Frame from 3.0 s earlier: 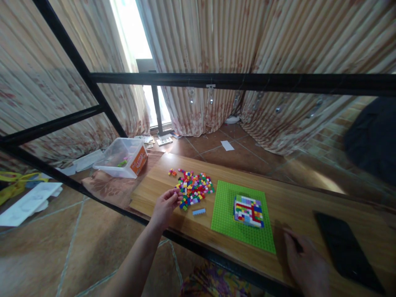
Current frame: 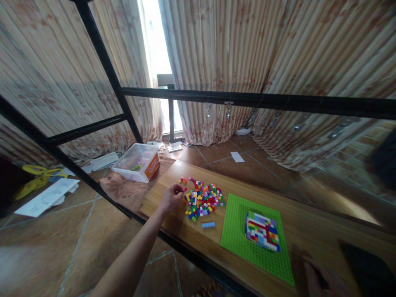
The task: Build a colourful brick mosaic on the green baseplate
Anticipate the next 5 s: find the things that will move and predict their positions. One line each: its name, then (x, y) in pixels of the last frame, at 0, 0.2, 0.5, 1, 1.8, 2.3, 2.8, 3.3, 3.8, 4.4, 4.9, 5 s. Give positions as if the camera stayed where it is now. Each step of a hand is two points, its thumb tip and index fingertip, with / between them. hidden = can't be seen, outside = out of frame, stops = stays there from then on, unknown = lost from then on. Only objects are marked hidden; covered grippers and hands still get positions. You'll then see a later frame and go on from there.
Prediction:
small dark brick: hidden hidden hidden hidden hidden hidden hidden (202, 208) (245, 225) (253, 231) stops
left hand: (184, 194)/(185, 192) (184, 200)/(185, 195) (189, 203)/(188, 201) (192, 204)/(191, 202) (195, 207)/(194, 202) (192, 207)/(191, 206) (193, 202)/(192, 201) (204, 209)/(203, 208) (243, 230)/(247, 227) (259, 238)/(251, 232) (255, 237)/(251, 230) (254, 236)/(251, 230)

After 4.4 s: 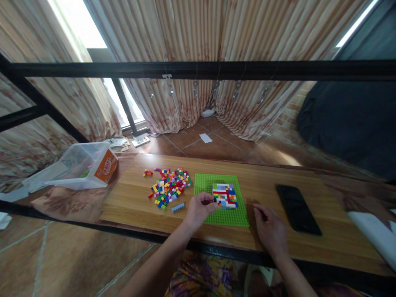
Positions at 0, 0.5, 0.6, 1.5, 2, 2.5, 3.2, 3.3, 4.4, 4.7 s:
small red brick: hidden hidden hidden hidden hidden hidden (153, 197) (156, 196) (220, 203) (220, 202)
left hand: (219, 205)/(214, 202) (216, 205)/(213, 201) (216, 204)/(214, 201) (217, 201)/(214, 199) (195, 226)/(194, 225) (158, 211)/(159, 211) (155, 203)/(159, 202) (159, 203)/(163, 203) (218, 204)/(218, 209) (220, 203)/(218, 207)

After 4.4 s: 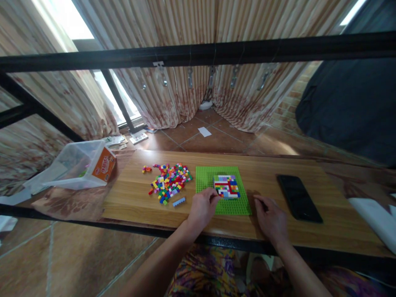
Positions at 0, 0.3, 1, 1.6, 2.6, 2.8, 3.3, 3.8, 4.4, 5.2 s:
green baseplate with brick mosaic: (222, 191) (222, 191) (222, 191) (222, 191) (220, 195) (221, 196) (233, 201) (224, 202) stops
long light blue brick: (179, 201) (179, 201) (179, 201) (179, 201) (179, 201) (179, 201) (179, 201) (178, 204) (209, 206) (233, 173)
left hand: (218, 197)/(219, 202) (220, 196)/(218, 200) (226, 192)/(215, 193) (218, 190)/(216, 196) (222, 197)/(223, 204) (233, 214)/(238, 217) (176, 214)/(180, 204) (173, 207)/(177, 206) (204, 205)/(205, 215) (226, 204)/(213, 169)
right hand: (256, 200)/(253, 198) (256, 200)/(253, 198) (255, 200)/(252, 198) (256, 200)/(251, 198) (245, 196)/(246, 188) (229, 192)/(236, 179) (235, 192)/(236, 174) (228, 196)/(213, 179) (216, 212)/(211, 202) (239, 176)/(234, 175)

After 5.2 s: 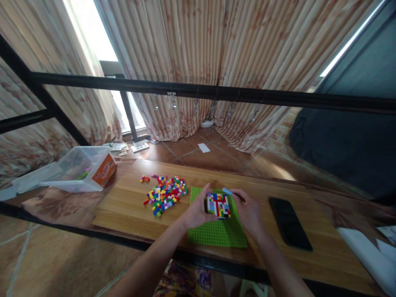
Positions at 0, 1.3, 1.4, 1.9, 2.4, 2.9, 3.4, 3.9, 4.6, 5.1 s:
long light blue brick: (228, 191) (213, 194) (213, 194) (213, 194) hidden hidden hidden hidden hidden hidden
left hand: (219, 222)/(209, 185) (217, 221)/(212, 188) (218, 222)/(213, 191) (217, 223)/(213, 192) (215, 220)/(204, 187) (161, 209)/(160, 203) (152, 215)/(155, 209) (153, 214)/(155, 211) (151, 207)/(153, 207) (166, 201)/(168, 197)
right hand: (233, 194)/(228, 193) (216, 193)/(213, 197) (217, 194)/(213, 197) (220, 193)/(215, 193) (244, 215)/(239, 214) stops

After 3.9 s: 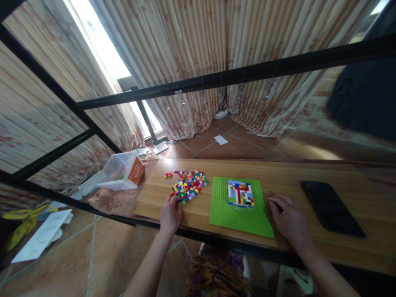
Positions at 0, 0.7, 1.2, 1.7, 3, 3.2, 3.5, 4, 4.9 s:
small white brick: hidden hidden hidden hidden (178, 185) (178, 182) (221, 185) (232, 182) (231, 180)
left hand: (178, 204)/(181, 201) (176, 198)/(178, 198) (188, 192)/(189, 188) (178, 195)/(182, 192) (179, 188)/(180, 190) (179, 186)/(182, 187) (216, 185)/(219, 189) (229, 182)/(232, 185) (233, 184)/(234, 182)

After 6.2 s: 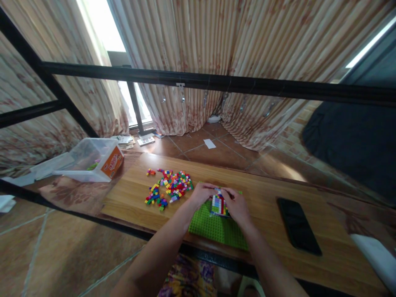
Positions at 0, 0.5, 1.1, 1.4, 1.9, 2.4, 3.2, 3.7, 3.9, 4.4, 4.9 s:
small purple brick: hidden hidden hidden hidden hidden hidden hidden hidden (172, 194) (217, 185) (222, 190)
left hand: (221, 193)/(221, 191) (219, 188)/(219, 191) (220, 190)/(220, 192) (218, 188)/(220, 189) (198, 215)/(200, 204) (196, 216)/(200, 206) (195, 217)/(201, 207) (173, 202)/(173, 203) (175, 200)/(175, 200) (221, 187)/(219, 187) (222, 191)/(220, 191)
right hand: (222, 190)/(219, 191) (222, 190)/(220, 191) (222, 191)/(219, 191) (228, 189)/(224, 188) (263, 224)/(255, 221) (258, 231)/(252, 226) (263, 221)/(257, 220) (258, 190)/(253, 190) (248, 182)/(243, 184) (221, 184)/(219, 180) (223, 189)/(222, 189)

